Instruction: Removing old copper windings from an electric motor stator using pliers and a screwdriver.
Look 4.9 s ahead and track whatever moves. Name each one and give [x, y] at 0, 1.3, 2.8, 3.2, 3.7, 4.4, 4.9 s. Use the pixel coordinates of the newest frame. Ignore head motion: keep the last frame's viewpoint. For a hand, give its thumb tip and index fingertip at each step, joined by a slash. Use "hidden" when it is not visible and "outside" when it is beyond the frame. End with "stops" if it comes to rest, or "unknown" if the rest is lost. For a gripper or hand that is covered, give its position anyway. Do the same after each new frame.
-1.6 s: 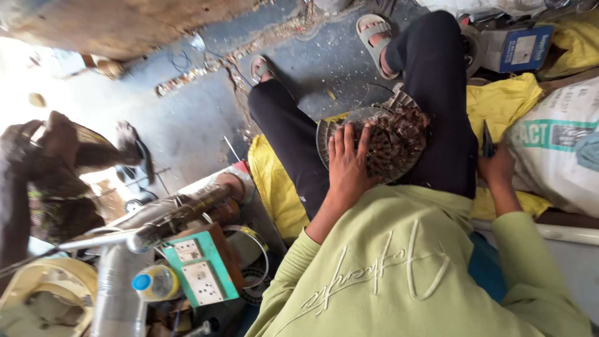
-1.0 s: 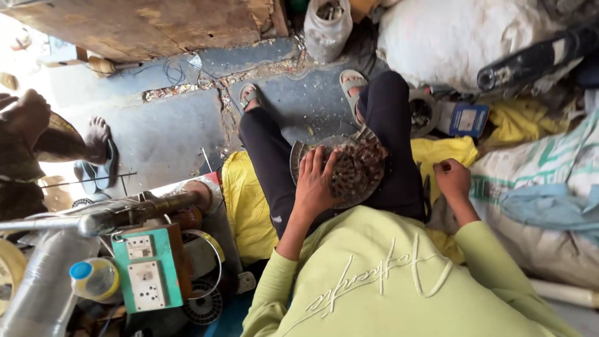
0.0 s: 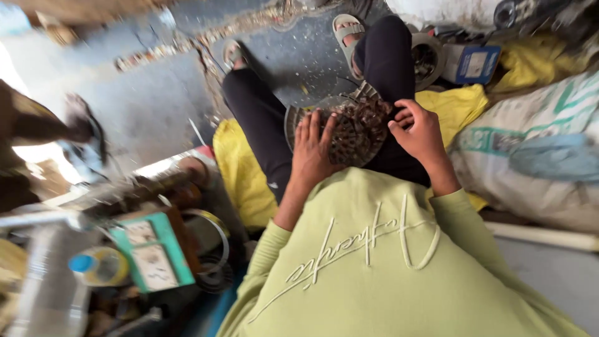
round motor stator with copper coils: [343, 138] [323, 140] [301, 119] [310, 123] [324, 119] [323, 123] [307, 125]
clump of scrap copper wire: [373, 114] [335, 114] [324, 134] [338, 138] [365, 108] stops
left hand: [343, 167]/[331, 112] [331, 165]/[318, 117] [331, 144]/[271, 98] [339, 142]/[284, 97] [346, 138]/[297, 99] [353, 140]/[309, 108] [329, 152]/[292, 118]
right hand: [389, 125]/[395, 105] [346, 147]/[333, 113] [326, 138]/[327, 126] [335, 129]/[337, 116] [371, 96]/[370, 89] [372, 96]/[370, 94] [370, 100]/[368, 94]

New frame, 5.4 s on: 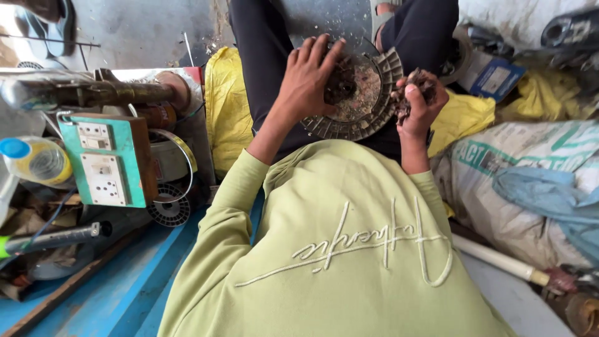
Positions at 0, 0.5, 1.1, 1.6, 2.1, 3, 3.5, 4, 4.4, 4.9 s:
round motor stator with copper coils: [330, 79] [361, 97] hidden hidden hidden hidden hidden hidden hidden hidden
clump of scrap copper wire: [415, 93] [417, 97] [385, 103] [391, 95] [392, 84] hidden hidden hidden hidden hidden
left hand: [332, 113]/[339, 39] [353, 129]/[382, 68] [410, 133]/[402, 50] [412, 107]/[406, 56] [401, 98]/[403, 61] [369, 83]/[370, 78] [373, 111]/[369, 60] [378, 109]/[364, 70] [388, 111]/[388, 72] [403, 126]/[400, 80]
right hand: [413, 87]/[414, 78] [430, 86]/[425, 76] [395, 75]/[385, 62] [399, 71]/[387, 62] [417, 56]/[392, 34] [373, 67]/[351, 47] [370, 80]/[356, 51] [357, 78]/[357, 53] [363, 75]/[361, 71] [392, 67]/[377, 59]

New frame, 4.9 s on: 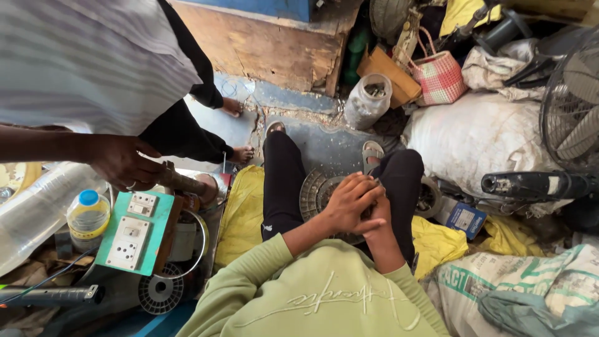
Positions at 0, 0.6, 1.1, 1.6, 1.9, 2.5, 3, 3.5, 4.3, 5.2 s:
clump of scrap copper wire: hidden hidden [380, 200] [368, 194] [378, 194] [370, 192] [384, 186] [381, 187] [369, 199] [348, 178]
left hand: [385, 221]/[381, 188] [377, 203]/[377, 191] [369, 192]/[373, 191] [355, 167]/[366, 170] [369, 173]/[378, 180] [344, 160]/[368, 147] [354, 163]/[376, 154] [374, 182]/[376, 165] [384, 195]/[384, 189] [340, 162]/[350, 167]
right hand: [378, 186]/[368, 179] [391, 191]/[369, 168] [403, 205]/[391, 169] [369, 198]/[382, 162] [371, 198]/[382, 161] [363, 186]/[366, 181] [371, 177]/[373, 181] [383, 176]/[380, 183] [410, 177]/[372, 158] [412, 182]/[380, 160]

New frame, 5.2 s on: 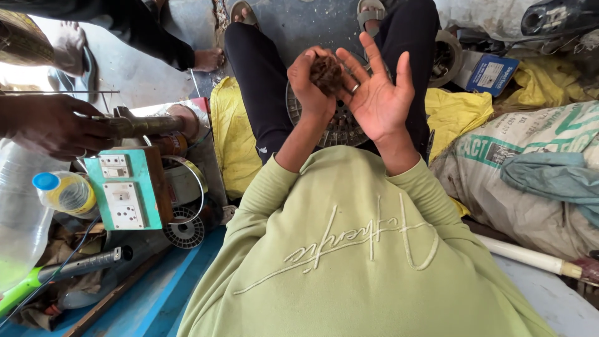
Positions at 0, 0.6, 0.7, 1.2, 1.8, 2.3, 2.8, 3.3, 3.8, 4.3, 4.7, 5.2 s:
round motor stator with copper coils: [335, 108] [335, 108] [335, 108] [335, 108] [335, 108] [335, 108] [335, 108] [335, 108] [335, 108] [335, 108] [335, 108] [361, 70]
clump of scrap copper wire: [326, 73] [292, 34] [278, 4] hidden hidden hidden hidden hidden hidden hidden hidden hidden
left hand: [310, 54]/[325, 57] [263, 14]/[283, 9] outside unknown
right hand: [410, 55]/[364, 33] [432, 47]/[381, 24] [443, 39]/[392, 17] [461, 1]/outside outside outside outside outside outside [475, 46]/[476, 11] [405, 82]/[420, 58] [393, 84]/[397, 68]

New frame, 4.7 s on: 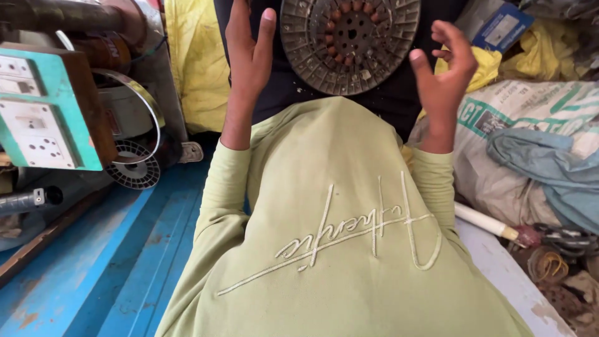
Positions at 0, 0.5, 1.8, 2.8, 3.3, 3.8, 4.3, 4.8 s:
round motor stator with copper coils: [354, 31] [360, 30] [361, 42] [359, 37] [362, 37] [361, 37] [371, 41] [394, 41]
left hand: [268, 12]/outside [328, 24]/outside [353, 74]/[358, 5] [350, 80]/[356, 6] [355, 77]/[360, 8] [355, 77]/[360, 8] [367, 81]/[377, 12] [375, 88]/[398, 3]
right hand: [408, 54]/[432, 25] [392, 52]/[403, 33] [392, 28]/[397, 29] [422, 7]/[431, 3] [400, 38]/[406, 27] [378, 45]/[383, 42] [388, 47]/[400, 40] [452, 103]/[453, 102]

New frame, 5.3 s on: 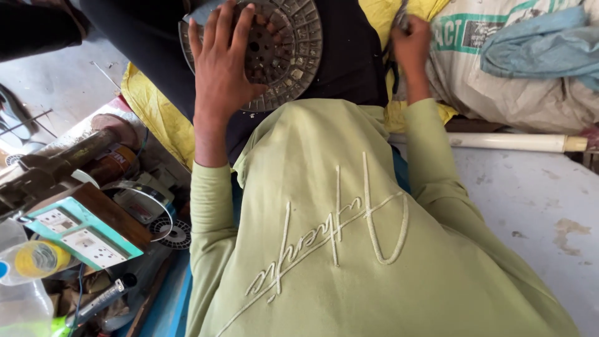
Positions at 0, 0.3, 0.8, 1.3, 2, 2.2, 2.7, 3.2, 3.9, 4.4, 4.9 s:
round motor stator with copper coils: [259, 47] [252, 48] [217, 45] stops
blue-handled pliers: [399, 26] [402, 17] [256, 49] [260, 37] [249, 62] [256, 50] [245, 48] [247, 36] [251, 47] [248, 41] [238, 47]
left hand: [266, 84]/[244, 4] [269, 83]/[246, 8] [256, 56]/[231, 21] [246, 64]/[205, 34] [282, 92]/[289, 79] [270, 91]/[271, 87] [235, 41]/[204, 25] [241, 43]/[209, 26] [262, 62]/[236, 43] [254, 60]/[237, 47] [272, 92]/[266, 63]
right hand: [395, 28]/[397, 24] [404, 8]/outside [261, 65]/[240, 37] [278, 53]/[268, 27] [267, 57]/[263, 44] [266, 52]/[265, 33] [260, 58]/[258, 36] [264, 53]/[260, 36] [268, 39]/[260, 16] [265, 53]/[266, 13] [272, 62]/[283, 32]

